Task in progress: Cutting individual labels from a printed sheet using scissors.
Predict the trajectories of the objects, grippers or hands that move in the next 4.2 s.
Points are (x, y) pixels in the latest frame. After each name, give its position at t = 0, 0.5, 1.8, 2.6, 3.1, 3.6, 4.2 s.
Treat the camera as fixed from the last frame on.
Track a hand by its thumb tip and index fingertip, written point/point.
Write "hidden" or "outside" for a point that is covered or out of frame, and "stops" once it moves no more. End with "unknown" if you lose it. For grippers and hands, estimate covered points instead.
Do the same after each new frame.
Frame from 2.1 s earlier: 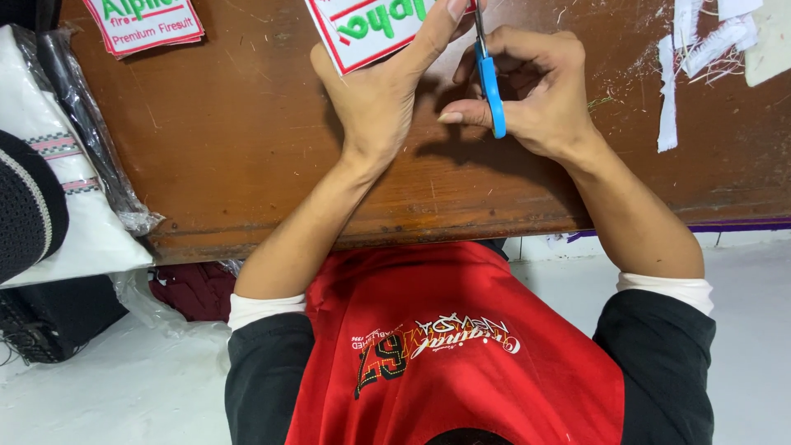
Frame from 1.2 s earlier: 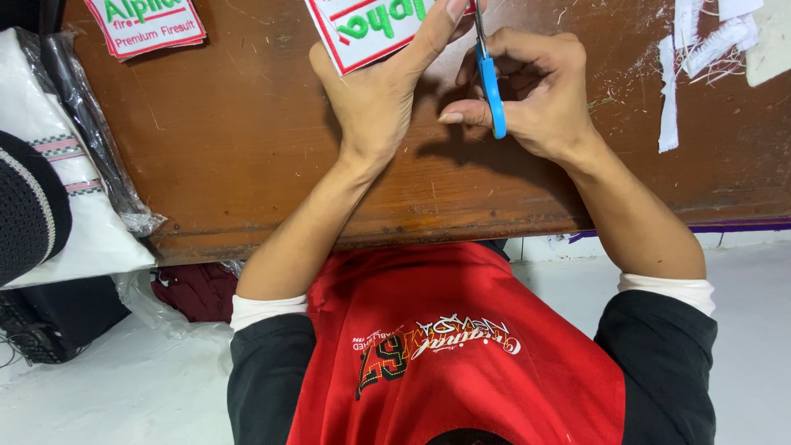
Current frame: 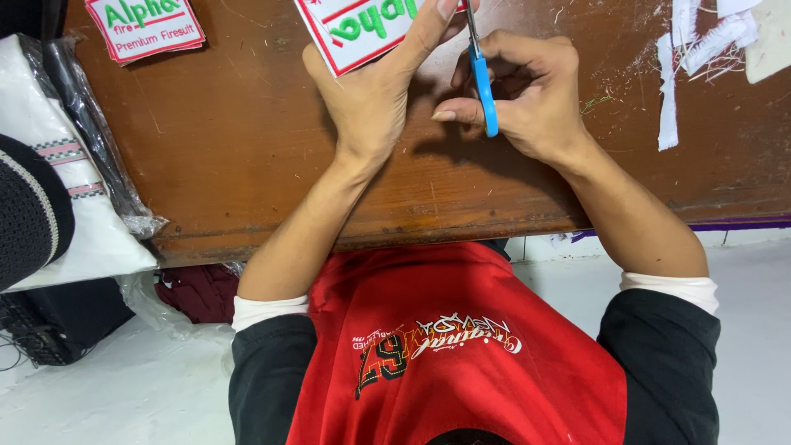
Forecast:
red-bordered white Alpha label: (377, 16) (379, 16) (381, 16) (386, 16) (386, 17) (389, 18) (392, 21)
left hand: (447, 6)/(420, 12) (448, 7)/(423, 11) (451, 5)/(430, 9) (459, 7)/outside (461, 7)/outside (465, 9)/outside (469, 11)/outside

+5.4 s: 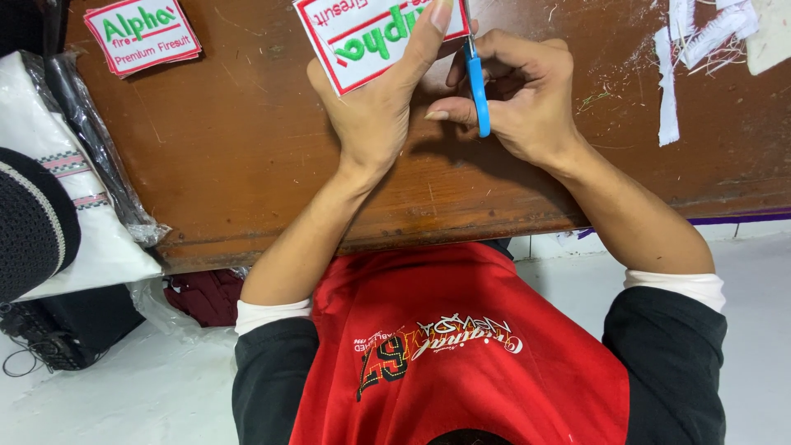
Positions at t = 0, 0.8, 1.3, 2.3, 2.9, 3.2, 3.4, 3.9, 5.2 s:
red-bordered white Alpha label: (379, 30) (382, 30) (385, 31) (391, 31) (393, 32) (395, 32) (395, 33) (398, 34) (405, 34)
blue-handled scissors: (473, 62) (475, 60) (477, 60) (479, 59) (480, 56) (481, 56) (481, 58) (484, 57) (488, 54)
left hand: (442, 11)/(425, 16) (445, 13)/(431, 13) (450, 15)/(436, 9) (452, 17)/(438, 32) (454, 17)/(440, 40) (456, 19)/(443, 35) (458, 19)/(442, 43) (458, 22)/(444, 43) (463, 27)/(452, 34)

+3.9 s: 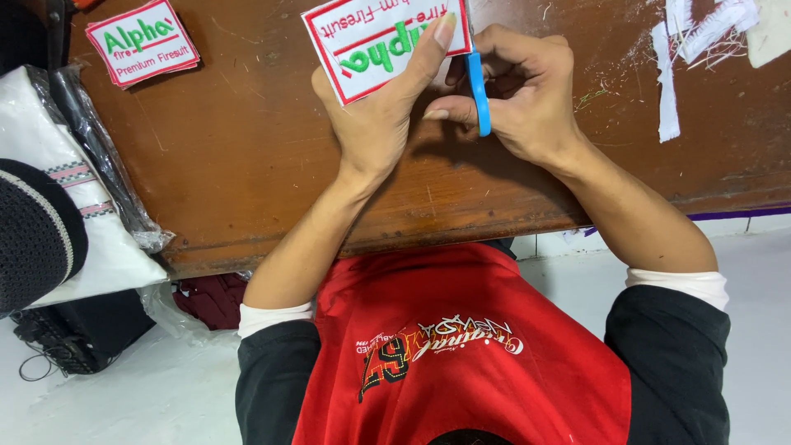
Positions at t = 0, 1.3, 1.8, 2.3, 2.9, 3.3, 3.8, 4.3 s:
red-bordered white Alpha label: (386, 40) (393, 40) (394, 40) (395, 41) (397, 41) (400, 42) stops
left hand: (445, 26)/(432, 47) (450, 31)/(441, 38) (451, 32)/(439, 39) (451, 35)/(440, 38) (455, 36)/(441, 37) (457, 36)/(445, 30) (459, 40)/(447, 24) (460, 43)/(448, 27)
right hand: (427, 117)/(452, 76) (431, 115)/(456, 75) (428, 108)/(455, 76) (430, 107)/(456, 74) (430, 108)/(455, 71) (433, 104)/(454, 69) (435, 100)/(456, 69) (437, 98)/(460, 71)

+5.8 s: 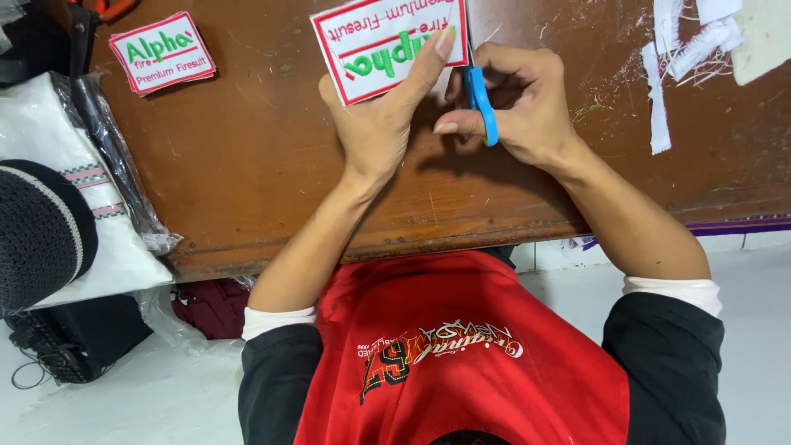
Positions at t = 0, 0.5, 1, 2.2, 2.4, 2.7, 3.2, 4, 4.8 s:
left hand: (445, 37)/(434, 44) (447, 41)/(433, 50) (443, 38)/(426, 37) (444, 39)/(430, 37) (444, 40)/(430, 32) (443, 40)/(429, 36) (431, 31)/(417, 38) (435, 35)/(422, 44) (440, 40)/(430, 39)

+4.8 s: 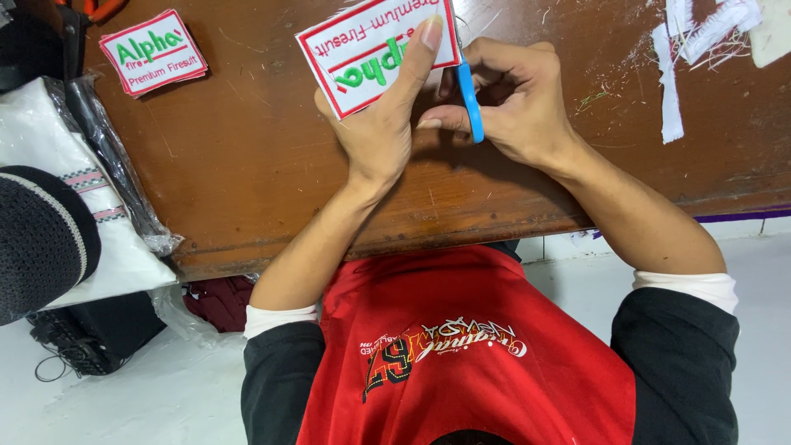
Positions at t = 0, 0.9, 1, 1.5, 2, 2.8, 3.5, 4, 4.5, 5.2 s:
red-bordered white Alpha label: (379, 49) (385, 49) (385, 48) (384, 47) (379, 40) (404, 60) (344, 58) (350, 60) stops
blue-handled scissors: (463, 68) (468, 63) (468, 60) (471, 56) (480, 53) (512, 40) (441, 88) stops
left hand: (430, 32)/(420, 32) (437, 36)/(425, 22) (437, 36)/(425, 23) (435, 32)/(428, 33) (433, 24)/(422, 19) (451, 34)/(436, 57) (380, 27)/(370, 61) (382, 30)/(368, 53) stops
right hand: (425, 125)/(443, 89) (425, 122)/(443, 83) (423, 119)/(441, 81) (426, 111)/(453, 84) (434, 106)/(456, 77) (445, 74)/(472, 54) (423, 155)/(435, 122) (424, 158)/(432, 123) (419, 153)/(431, 123) (418, 150)/(438, 120)

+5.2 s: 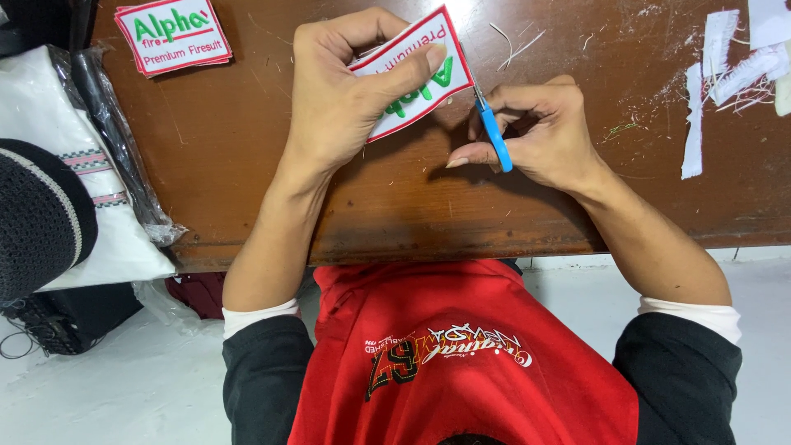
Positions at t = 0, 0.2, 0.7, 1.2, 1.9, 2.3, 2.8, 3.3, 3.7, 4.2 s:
left hand: (443, 50)/(427, 68) (443, 50)/(427, 68) (447, 50)/(434, 69) (452, 54)/(440, 72) (454, 56)/(443, 71) (454, 55)/(443, 73) (452, 56)/(442, 70) (455, 61)/(444, 72) (456, 60)/(445, 72) (455, 48)/(448, 59)
right hand: (453, 168)/(476, 140) (452, 167)/(477, 141) (449, 164)/(477, 137) (450, 167)/(462, 130) stops

